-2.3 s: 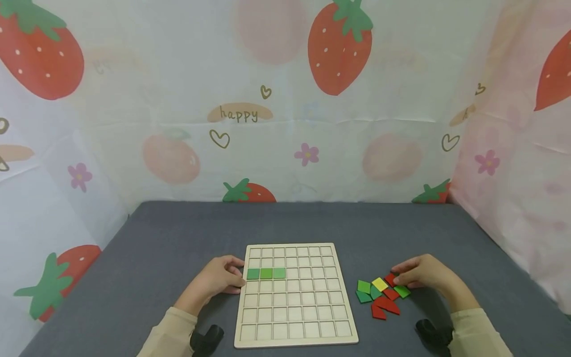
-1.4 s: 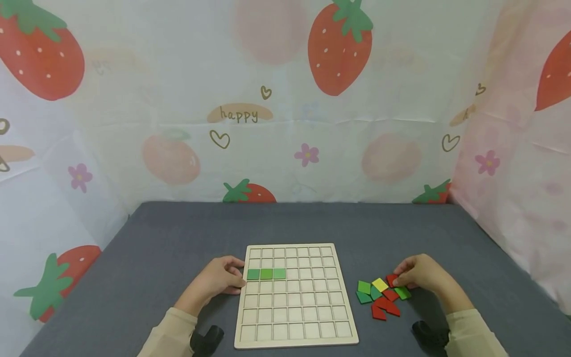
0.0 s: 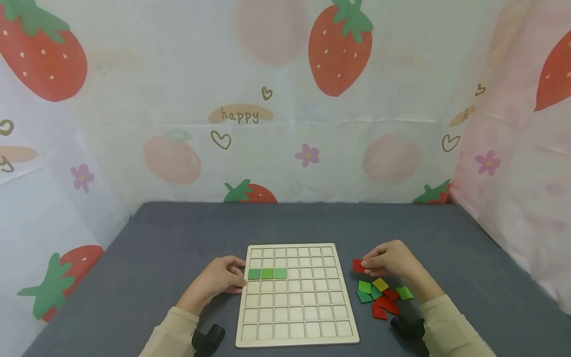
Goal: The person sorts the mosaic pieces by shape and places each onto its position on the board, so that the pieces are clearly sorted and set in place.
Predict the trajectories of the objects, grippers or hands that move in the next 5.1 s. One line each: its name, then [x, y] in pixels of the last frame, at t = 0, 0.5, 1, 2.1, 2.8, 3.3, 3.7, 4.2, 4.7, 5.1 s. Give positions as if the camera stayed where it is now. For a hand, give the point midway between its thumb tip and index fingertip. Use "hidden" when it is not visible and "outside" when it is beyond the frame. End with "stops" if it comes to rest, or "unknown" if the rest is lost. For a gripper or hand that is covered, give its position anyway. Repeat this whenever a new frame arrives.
red square tile: [359, 266] [333, 265] [317, 265] [294, 270] stops
right hand: [353, 258] [329, 255] [314, 255] [293, 260] [292, 262] [293, 263] [296, 256] [321, 250] [346, 259] [362, 264]

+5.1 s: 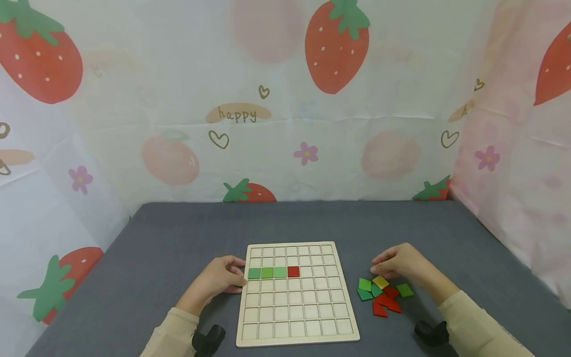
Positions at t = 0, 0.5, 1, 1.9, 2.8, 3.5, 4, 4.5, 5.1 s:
yellow square tile: [381, 283] [381, 283] [379, 281] [375, 273] [326, 269] [311, 270] [306, 271] stops
right hand: [362, 261] [370, 268] [372, 273] [367, 264] [322, 259] [307, 259] [303, 260] [303, 261] [308, 257]

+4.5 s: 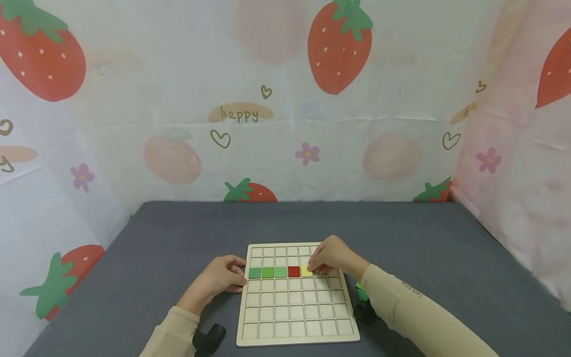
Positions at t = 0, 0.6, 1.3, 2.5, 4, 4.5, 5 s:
light green square tile: [360, 287] [360, 287] [360, 287] [360, 287] [361, 285] [357, 278] [344, 269]
right hand: [303, 261] [309, 257] [342, 261] [355, 272] [353, 278] [349, 267] [336, 259]

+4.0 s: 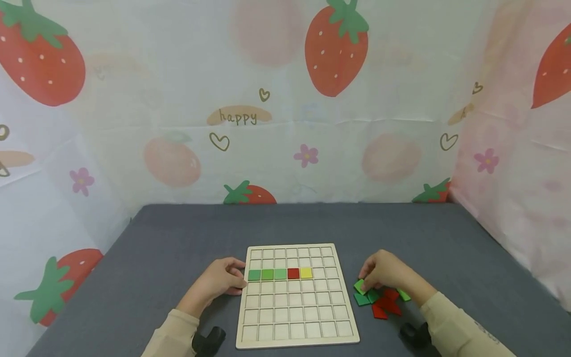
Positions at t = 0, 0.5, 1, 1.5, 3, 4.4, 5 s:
light green square tile: [360, 287] [357, 279] [343, 270] [333, 271] [319, 272] stops
right hand: [353, 279] [348, 268] [336, 261] [327, 259] [316, 263] [364, 262] [390, 275]

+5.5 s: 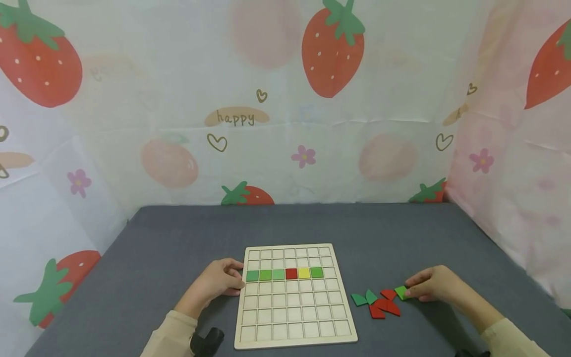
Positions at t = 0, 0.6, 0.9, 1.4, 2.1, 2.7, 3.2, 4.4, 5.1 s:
light green square tile: [402, 293] [402, 293] [404, 294] [397, 283] [359, 270] [341, 269] [334, 270] [329, 271] [329, 271]
right hand: [393, 283] [390, 284] [394, 283] [388, 273] [352, 261] [335, 259] [328, 259] [325, 263] [354, 269]

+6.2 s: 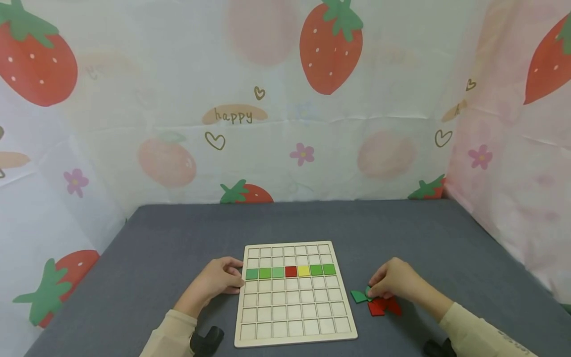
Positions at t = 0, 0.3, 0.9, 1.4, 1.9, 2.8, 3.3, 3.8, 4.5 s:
dark green tapered tile: [369, 294] [369, 293] [366, 294] [341, 279] [301, 276] [264, 279] [252, 284] stops
right hand: [360, 285] [360, 287] [359, 285] [335, 270] [298, 266] [262, 267] [252, 272] [252, 275] [257, 271]

